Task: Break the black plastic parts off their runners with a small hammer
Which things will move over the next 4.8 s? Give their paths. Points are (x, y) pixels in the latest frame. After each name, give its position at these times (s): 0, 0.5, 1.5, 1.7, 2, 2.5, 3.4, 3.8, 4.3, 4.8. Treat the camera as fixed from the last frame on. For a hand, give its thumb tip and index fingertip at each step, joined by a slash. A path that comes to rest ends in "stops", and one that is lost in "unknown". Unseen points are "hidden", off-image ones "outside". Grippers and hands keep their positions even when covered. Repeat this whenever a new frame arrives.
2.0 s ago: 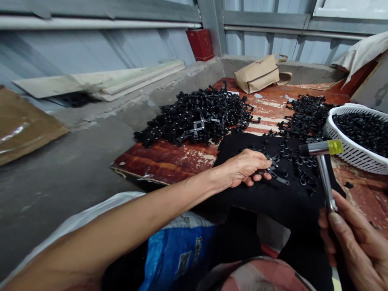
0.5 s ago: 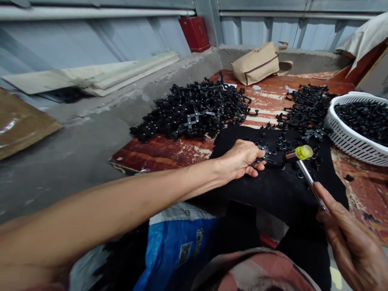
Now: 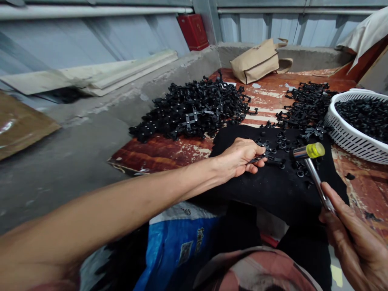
small hammer with yellow tip: (321, 190) (318, 191) (306, 180) (330, 179) (318, 163) (300, 154) (334, 183) (331, 182) (329, 181) (315, 162)
black plastic linked piece: (269, 158) (268, 159) (267, 156) (267, 157) (279, 177) (271, 200) (257, 147) stops
left hand: (267, 151)/(263, 153) (266, 153)/(264, 154) (267, 153)/(265, 154) (266, 150)/(263, 151) (277, 174)/(271, 176) (276, 193)/(270, 196) (265, 139)/(260, 145) stops
right hand: (328, 223)/(328, 190) (326, 221)/(323, 189) (333, 223)/(320, 189) (329, 209)/(329, 176) (304, 172)/(304, 168) (291, 171)/(290, 171) (325, 198)/(319, 195) (323, 198)/(316, 197) (321, 198)/(314, 198) (314, 196)/(312, 162)

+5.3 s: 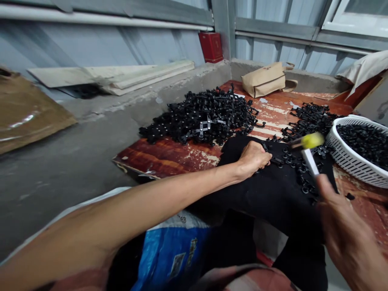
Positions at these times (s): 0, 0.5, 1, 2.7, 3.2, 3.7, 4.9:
small hammer with yellow tip: (315, 171) (324, 193) (330, 198) hidden hidden (334, 201) (337, 202)
left hand: (272, 156)/(269, 162) (246, 95)/(245, 87) (275, 163)/(276, 165) (285, 143)/(286, 147) (289, 156)/(285, 158) (296, 155)/(296, 158) (280, 182)/(280, 183)
right hand: (318, 212)/(314, 177) (325, 210)/(325, 191) (326, 212)/(329, 195) unknown

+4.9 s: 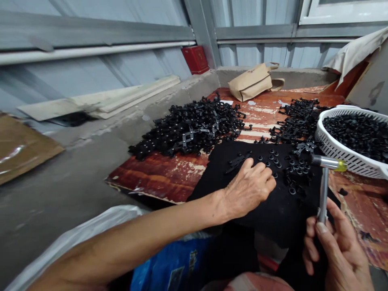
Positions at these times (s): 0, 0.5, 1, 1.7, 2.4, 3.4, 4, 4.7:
small hammer with yellow tip: (323, 202) (322, 203) (322, 204) (287, 207) (313, 211) (301, 207) (283, 181) (281, 181)
black plastic linked piece: (237, 162) (237, 157) (245, 172) (254, 208) (249, 170) stops
left hand: (265, 185)/(267, 186) (234, 162)/(231, 155) (246, 168)/(248, 162) (265, 201)/(260, 197) (253, 166)/(246, 167) (253, 166)/(245, 165) (253, 167)/(246, 169) (252, 167)/(245, 169)

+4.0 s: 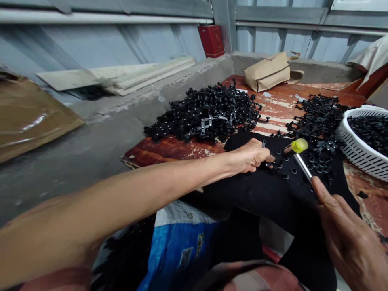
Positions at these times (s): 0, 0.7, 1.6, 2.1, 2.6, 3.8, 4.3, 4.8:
small hammer with yellow tip: (309, 178) (306, 178) (326, 170) (309, 178) hidden (335, 203) stops
black plastic linked piece: (270, 162) (271, 162) (272, 161) (271, 161) (270, 159) (278, 188) stops
left hand: (274, 160)/(268, 161) (275, 160)/(270, 162) (277, 160)/(273, 163) (274, 161)/(269, 162) (272, 158)/(267, 158) (287, 177)/(278, 184) stops
right hand: (323, 217)/(314, 182) (325, 220)/(314, 185) (334, 217)/(331, 179) (331, 217)/(319, 181) unknown

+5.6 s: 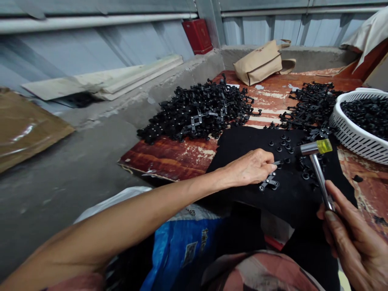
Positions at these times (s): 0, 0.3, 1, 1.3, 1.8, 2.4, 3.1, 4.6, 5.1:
small hammer with yellow tip: (323, 186) (314, 181) (318, 181) (319, 180) (309, 174) (315, 161) (304, 160) (326, 186) (332, 186)
black plastic linked piece: (270, 178) (270, 179) (270, 180) (266, 172) (256, 161) (280, 177) (279, 187) (272, 176) (273, 177)
left hand: (275, 169)/(268, 176) (274, 168)/(266, 176) (273, 169)/(265, 177) (275, 165)/(262, 171) (261, 161)/(254, 157) (283, 172)/(279, 169) (282, 183)/(279, 189) (274, 166)/(268, 176) (273, 166)/(267, 177)

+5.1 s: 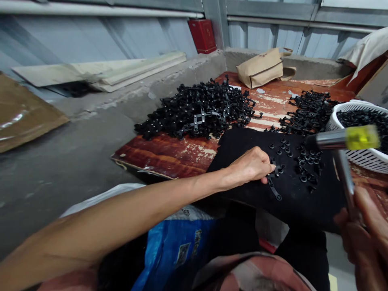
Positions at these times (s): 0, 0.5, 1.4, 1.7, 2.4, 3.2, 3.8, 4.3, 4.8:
small hammer with yellow tip: (327, 187) (332, 187) (325, 177) (323, 177) (314, 169) (305, 161) (312, 157) (311, 155) hidden
black plastic linked piece: (273, 178) (260, 158) (263, 149) (263, 149) (264, 149) (263, 149) (263, 148) (263, 145) (264, 143)
left hand: (274, 168)/(267, 178) (268, 149)/(263, 151) (267, 143)/(266, 141) (268, 143)/(266, 142) (269, 143)/(265, 141) (269, 143)/(262, 140) (268, 144)/(267, 140) (271, 141)/(267, 134) (270, 140)/(271, 133)

